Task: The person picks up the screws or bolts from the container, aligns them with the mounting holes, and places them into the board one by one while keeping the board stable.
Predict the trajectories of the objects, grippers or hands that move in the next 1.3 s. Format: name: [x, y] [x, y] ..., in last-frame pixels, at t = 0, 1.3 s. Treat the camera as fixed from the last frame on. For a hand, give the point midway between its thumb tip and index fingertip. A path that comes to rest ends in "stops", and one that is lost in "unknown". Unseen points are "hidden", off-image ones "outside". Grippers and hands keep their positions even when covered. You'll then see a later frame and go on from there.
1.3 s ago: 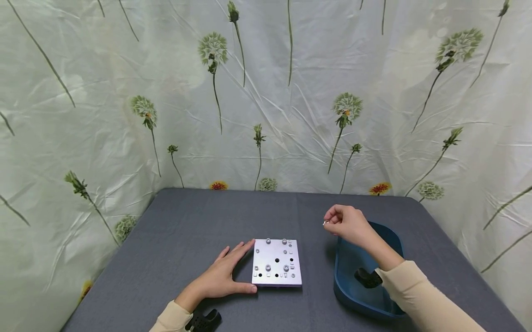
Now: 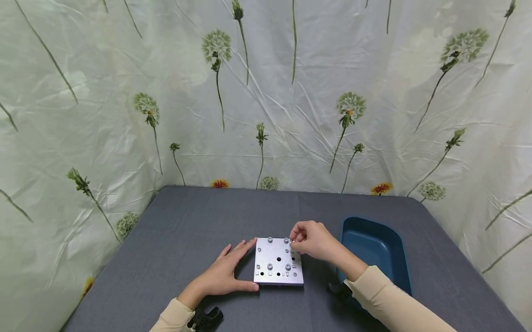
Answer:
small silver screw: [291, 243] [278, 255]
right hand: [290, 246] [276, 260]

